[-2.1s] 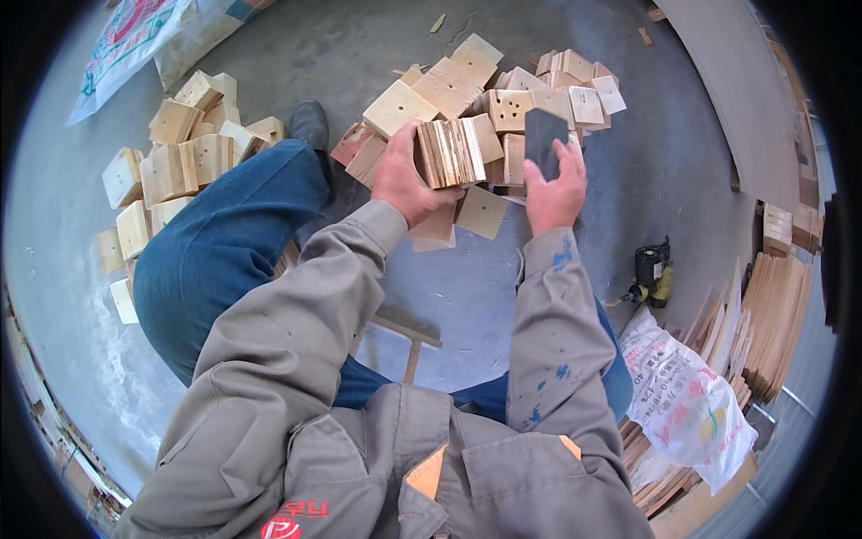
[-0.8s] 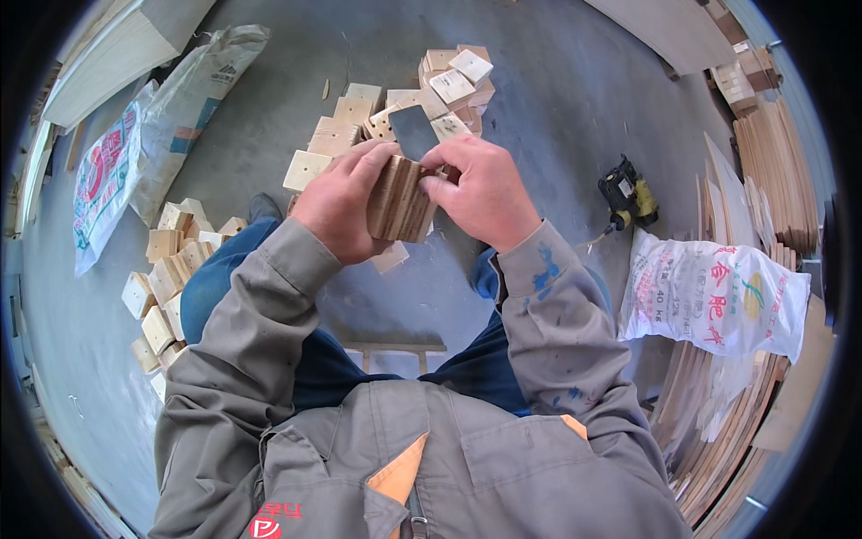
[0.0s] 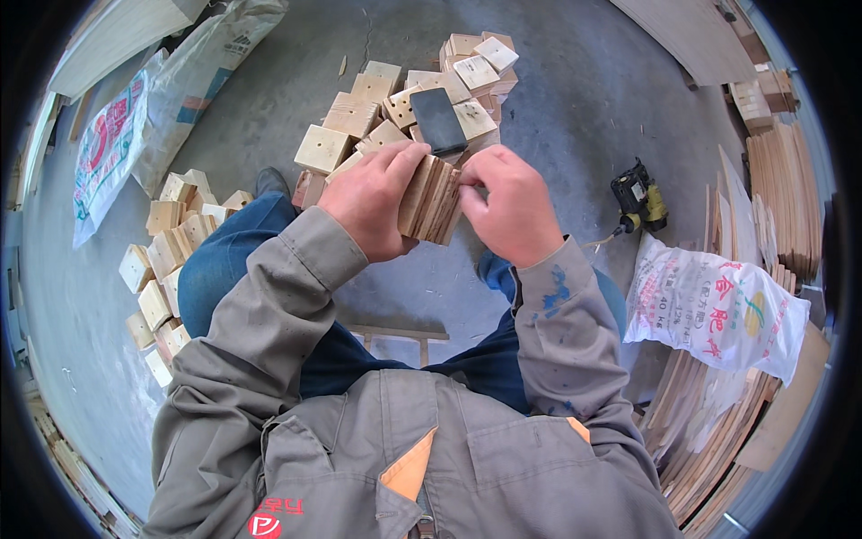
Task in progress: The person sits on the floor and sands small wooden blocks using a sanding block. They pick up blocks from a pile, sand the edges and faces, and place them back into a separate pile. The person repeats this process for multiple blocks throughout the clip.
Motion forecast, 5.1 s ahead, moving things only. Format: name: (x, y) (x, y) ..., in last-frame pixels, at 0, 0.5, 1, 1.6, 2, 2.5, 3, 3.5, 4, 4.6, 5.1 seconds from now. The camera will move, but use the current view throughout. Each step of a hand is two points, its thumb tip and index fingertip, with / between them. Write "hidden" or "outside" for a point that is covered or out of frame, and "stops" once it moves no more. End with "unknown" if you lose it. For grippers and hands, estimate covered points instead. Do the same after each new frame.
layered plywood block: (430, 199) (432, 199) (427, 206) (426, 194) (425, 199) (426, 196) (424, 194) (419, 185) (419, 185) (419, 194) (425, 195)
left hand: (412, 229)/(429, 148) (417, 227)/(430, 149) (413, 231)/(424, 161) (405, 224)/(416, 149) (409, 226)/(418, 152) (406, 227)/(416, 150) (403, 228)/(412, 150) (410, 229)/(405, 135) (416, 236)/(401, 133) (407, 199)/(404, 141) (411, 188)/(399, 157)
right hand: (470, 183)/(472, 178) (461, 179)/(464, 167) (453, 184)/(457, 169) (467, 180)/(473, 167) (452, 190)/(455, 176) (479, 188)/(480, 177) (478, 196)/(473, 182) (469, 177)/(484, 160) (444, 184)/(438, 171) (426, 204)/(433, 172) (408, 214)/(442, 180)

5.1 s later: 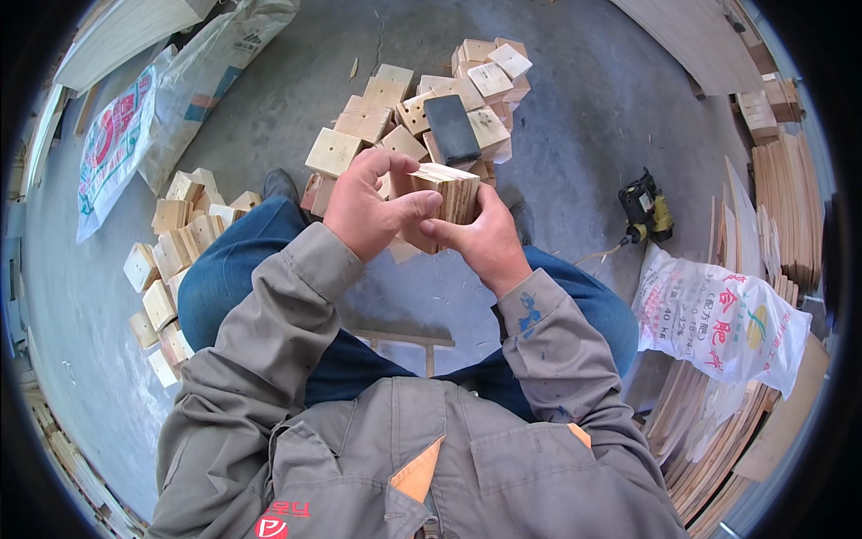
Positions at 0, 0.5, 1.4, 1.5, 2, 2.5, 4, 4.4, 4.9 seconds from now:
layered plywood block: (439, 205) (434, 208) (448, 194) (450, 191) (417, 183) (414, 184) (401, 217) (423, 228) (423, 242)
dark gray sanding block: (451, 129) (451, 129) (451, 129) (451, 129) (451, 129) (451, 129) (515, 94) (488, 186) (489, 195)
left hand: (426, 199)/(415, 166) (423, 193)/(408, 165) (414, 190)/(373, 128) (430, 203)/(383, 141) (440, 213)/(408, 161) (429, 233)/(385, 151) (397, 242)/(385, 166) (417, 252)/(411, 174) (411, 267)/(415, 193)
right hand: (423, 224)/(456, 189) (422, 231)/(456, 190) (429, 219)/(472, 180) (431, 218)/(476, 179) (422, 237)/(449, 169) (474, 192)/(506, 154) (539, 147)/(537, 92) (534, 203)/(513, 159) (515, 213)/(510, 186)

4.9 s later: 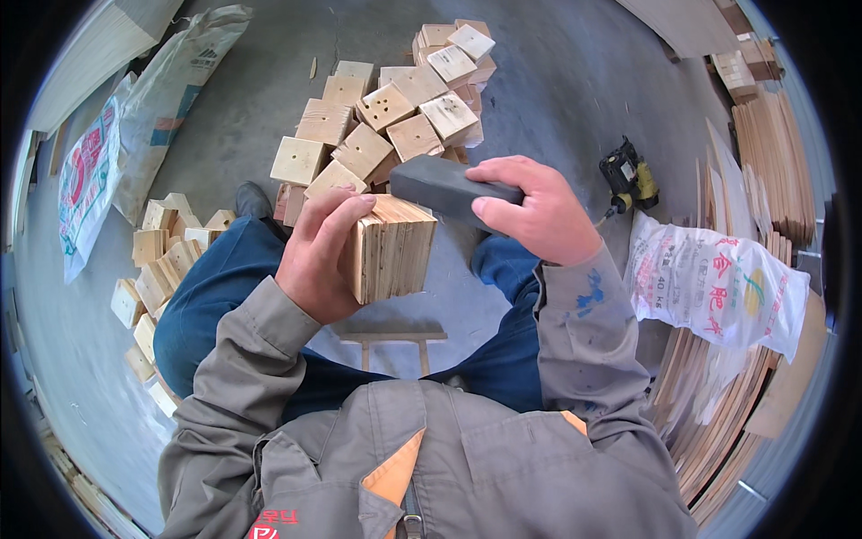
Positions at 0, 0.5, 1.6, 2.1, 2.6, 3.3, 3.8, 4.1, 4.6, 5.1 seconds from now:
layered plywood block: (391, 248) (367, 208) (378, 211) (369, 202) (365, 187) (365, 181) (358, 174) (380, 185) (378, 193) (378, 196)
dark gray sanding block: (455, 190) (436, 160) (391, 154) (402, 158) (485, 143) (443, 142) (465, 143) (414, 163) (412, 168) (412, 149)
left hand: (384, 274)/(374, 200) (378, 254)/(339, 165) (391, 257)/(355, 171) (384, 248)/(346, 166) (378, 240)/(337, 149) (395, 231)/(338, 149) (394, 221)/(336, 142) (400, 239)/(344, 144) (360, 181)/(334, 154) (375, 209)/(336, 157)
right hand: (486, 205)/(478, 176) (479, 182)/(470, 143) (411, 183)/(410, 147) (419, 199)/(421, 157) (487, 164)/(500, 134) (476, 151)/(461, 140) (469, 157)/(454, 147) (439, 176)/(418, 167) (433, 178)/(416, 172) (439, 179)/(426, 156)

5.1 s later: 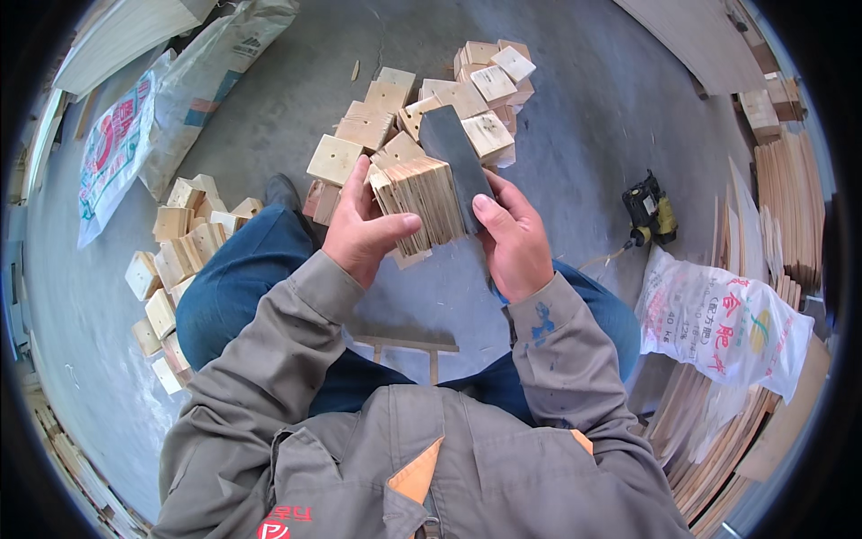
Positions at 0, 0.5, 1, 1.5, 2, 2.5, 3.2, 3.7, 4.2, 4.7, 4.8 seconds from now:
layered plywood block: (418, 205) (409, 197) (407, 182) (425, 205) (422, 208) (439, 206) (450, 214) (441, 226) (444, 228) (454, 219) (456, 218)
left hand: (417, 217)/(378, 161) (416, 217)/(366, 155) (423, 230)/(370, 146) (414, 244)/(433, 181) (411, 247)/(426, 171) (446, 269)/(410, 158) (384, 197)/(393, 163) (387, 209)/(393, 179) (368, 188)/(363, 165) (368, 189)/(369, 166) (383, 193)/(378, 167)
right hand: (480, 196)/(468, 172) (478, 203)/(465, 176) (486, 202)/(473, 179) (490, 200)/(478, 182) (488, 202)/(476, 184) (494, 193)/(475, 178) (488, 214)/(481, 175) (481, 223)/(474, 182) (486, 225)/(477, 185) unknown

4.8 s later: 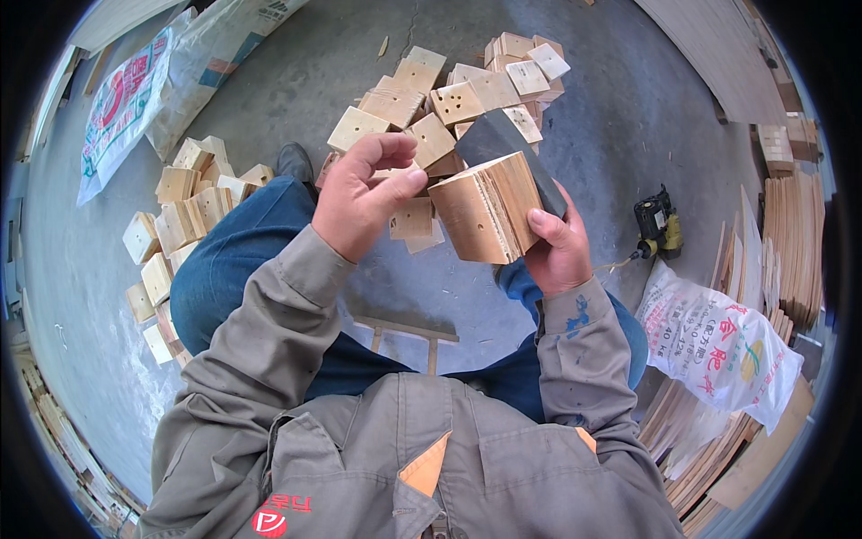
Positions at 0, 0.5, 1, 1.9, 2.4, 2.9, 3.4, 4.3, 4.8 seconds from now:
layered plywood block: (486, 209) (492, 212) (490, 213) (492, 170) (402, 87) (118, 350) (243, 391) (235, 354) (233, 348)
dark gray sanding block: (510, 162) (515, 161) (514, 158) (532, 250) (671, 190) (698, 236) (691, 221) (693, 233) (689, 230)
left hand: (419, 175)/(413, 146) (451, 245)/(450, 166) (459, 257)/(460, 173) (511, 223)/(453, 133) (412, 125)/(370, 71) (128, 348)/(119, 310) (259, 383)/(241, 382) (263, 351)/(219, 343) (264, 348)/(225, 344)
right hand: (533, 214)/(527, 171) (539, 220)/(532, 172) (540, 220)/(535, 171) (593, 169)/(556, 155) (701, 220)/(677, 196) (717, 269)/(698, 243) (715, 252)/(694, 228) (717, 263)/(699, 239) (714, 261)/(695, 240)

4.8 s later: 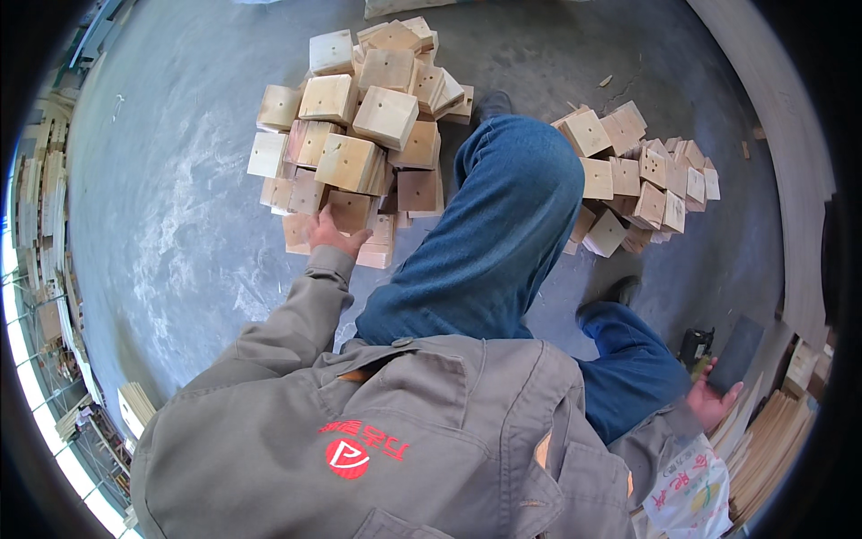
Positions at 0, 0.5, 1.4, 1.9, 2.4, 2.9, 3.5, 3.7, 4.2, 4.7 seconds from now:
dark gray sanding block: (735, 356) (735, 352) (733, 362) (729, 369) (729, 368) (733, 370) (737, 394) (735, 399) (729, 406) (732, 400)
left hand: (367, 233)/(329, 204) (358, 248)/(328, 221) (380, 228)/(377, 218) (407, 142)/(404, 129) (425, 86)/(422, 77) (528, 46)/(532, 33) (578, 165)/(597, 123) (579, 183)/(598, 140) (576, 192)/(590, 155) (557, 238)/(591, 219)
right hand: (740, 385)/(734, 366) (740, 384)/(735, 362) (734, 394)/(729, 372) (730, 399)/(725, 378) (729, 402)/(725, 379) (729, 409)/(727, 382) (721, 435)/(731, 401) (718, 438)/(727, 403) (712, 443)/(722, 410) (716, 441)/(727, 405)

